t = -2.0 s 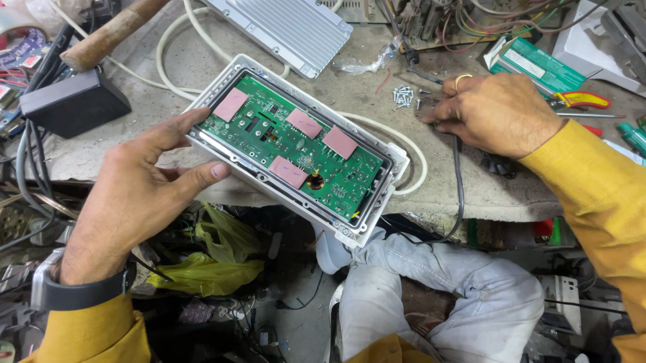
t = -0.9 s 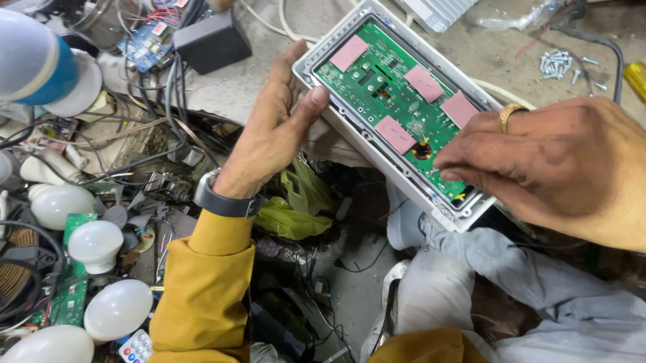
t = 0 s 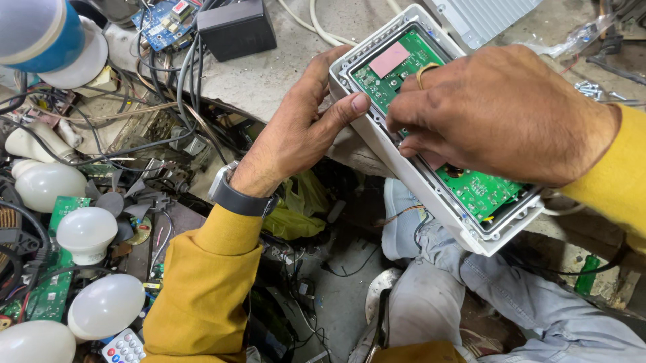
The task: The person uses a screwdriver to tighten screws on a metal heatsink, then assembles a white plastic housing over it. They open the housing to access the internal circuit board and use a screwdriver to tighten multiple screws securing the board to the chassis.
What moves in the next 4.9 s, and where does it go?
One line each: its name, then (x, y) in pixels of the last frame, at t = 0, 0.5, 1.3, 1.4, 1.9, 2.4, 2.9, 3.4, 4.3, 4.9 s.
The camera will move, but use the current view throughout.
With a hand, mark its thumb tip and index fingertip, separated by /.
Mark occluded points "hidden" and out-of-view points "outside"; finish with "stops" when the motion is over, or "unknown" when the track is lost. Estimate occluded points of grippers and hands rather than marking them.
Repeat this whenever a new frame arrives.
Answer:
white housing with green circuit board: (436, 131) (464, 130) (453, 129) (451, 130) (450, 131) (448, 135) (447, 135) (456, 139) stops
green-handled screwdriver: (626, 103) (541, 52) (483, 75) (483, 75) (462, 78) (509, 41) (457, 81) (490, 66) (463, 59) (455, 76)
left hand: (368, 103)/(356, 48) (399, 124)/(401, 90) (417, 140)/(412, 135) (414, 139)/(407, 135) (408, 141)/(405, 133) (422, 148)/(422, 121) (425, 135)/(430, 112) (436, 141)/(434, 105) (442, 137)/(438, 94) (432, 126)/(432, 94)
right hand: (419, 157)/(415, 130) outside/(497, 5) (520, 44)/(489, 39) (518, 46)/(490, 33) (471, 85)/(454, 70) (479, 88)/(452, 66) (455, 34)/(454, 34) (444, 57)/(461, 35) (476, 63)/(484, 34) (478, 45)/(462, 20)

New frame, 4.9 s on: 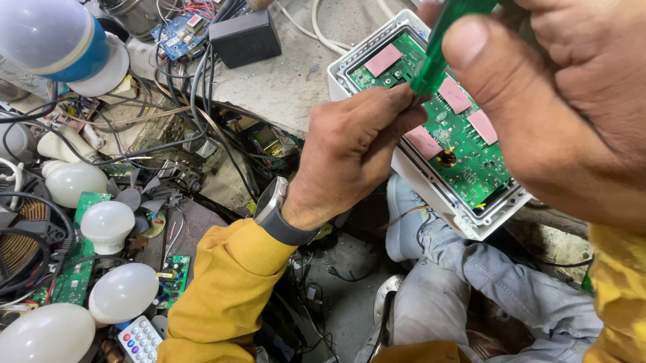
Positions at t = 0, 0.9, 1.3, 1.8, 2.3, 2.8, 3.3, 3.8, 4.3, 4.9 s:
white housing with green circuit board: (438, 126) (436, 128) (441, 129) (430, 141) (443, 129) (439, 133) (426, 177) (399, 97) (415, 124) (414, 124)
green-handled screwdriver: (430, 71) (436, 73) (434, 67) (438, 30) (428, 66) (425, 52) (399, 28) outside (638, 23) (643, 57)
left hand: (417, 119)/(414, 89) (414, 126)/(418, 92) (414, 125)/(414, 87) (416, 120)/(418, 94) (411, 121)/(414, 110) (408, 120)/(413, 108) (401, 129)/(407, 108) (414, 134)/(359, 47) (383, 123)/(314, 33) (371, 108)/(335, 22)
right hand: (438, 40)/(427, 20) (392, 36)/(400, 18) (433, 52)/(423, 26) (416, 34)/(407, 7) (438, 60)/(435, 28) (442, 68)/(429, 43) (417, 65)/outside (519, 28)/outside (602, 105)/(597, 94) (583, 72)/(587, 63)

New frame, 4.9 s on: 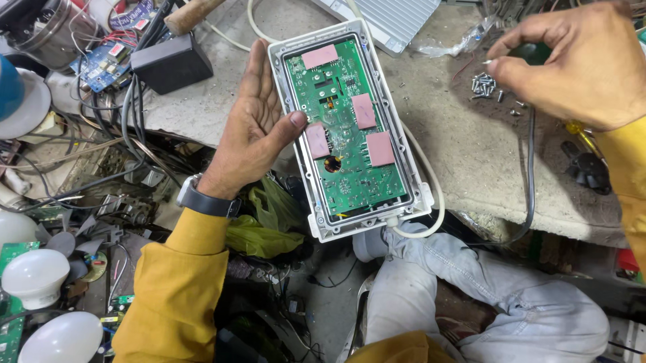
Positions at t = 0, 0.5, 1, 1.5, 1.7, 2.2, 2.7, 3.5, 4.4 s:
green-handled screwdriver: (532, 52) (430, 80) (408, 75) (442, 38) (474, 15) (447, 35) (436, 37) (442, 31) outside
small silver screw: (488, 63) (387, 102) (383, 101) (375, 102) (375, 102) (374, 104) (372, 102) (383, 103) (385, 103)
left hand: (304, 121)/(257, 40) (305, 122)/(258, 42) (305, 121)/(258, 43) (306, 123)/(259, 46) (308, 123)/(260, 47) (309, 123)/(261, 46) (310, 123)/(262, 45) (308, 122)/(262, 45) (361, 103)/(318, 30)
right hand: (487, 70)/(490, 61) (399, 108)/(395, 101) (396, 101)/(399, 87) (442, 12)/(426, 12) (488, 9)/(472, 5) (456, 14)/(451, 14) (443, 7)/(447, 10) (455, 11)/(449, 13) (450, 15)/outside

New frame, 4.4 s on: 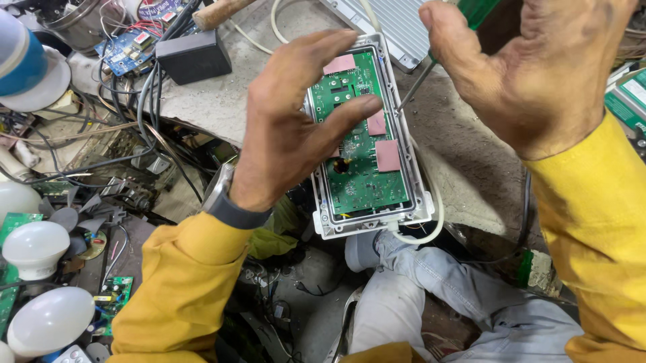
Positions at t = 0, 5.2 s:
left hand: (374, 109)/(343, 37) (407, 52)/(433, 54)

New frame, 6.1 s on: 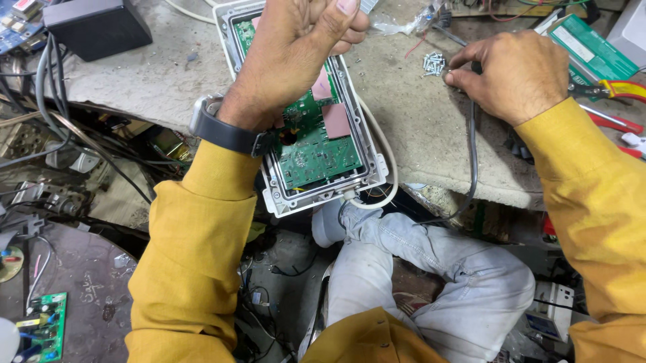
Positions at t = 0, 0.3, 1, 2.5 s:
green-handled screwdriver: (476, 69) (584, 106) hidden (531, 150)
left hand: (345, 5)/(359, 3) (347, 4)/(359, 0) (349, 29)/(356, 29) (366, 33)/(353, 34)
right hand: (448, 78)/(458, 62) (449, 79)/(456, 64) (453, 77)/(464, 66) (398, 172)/(389, 158)

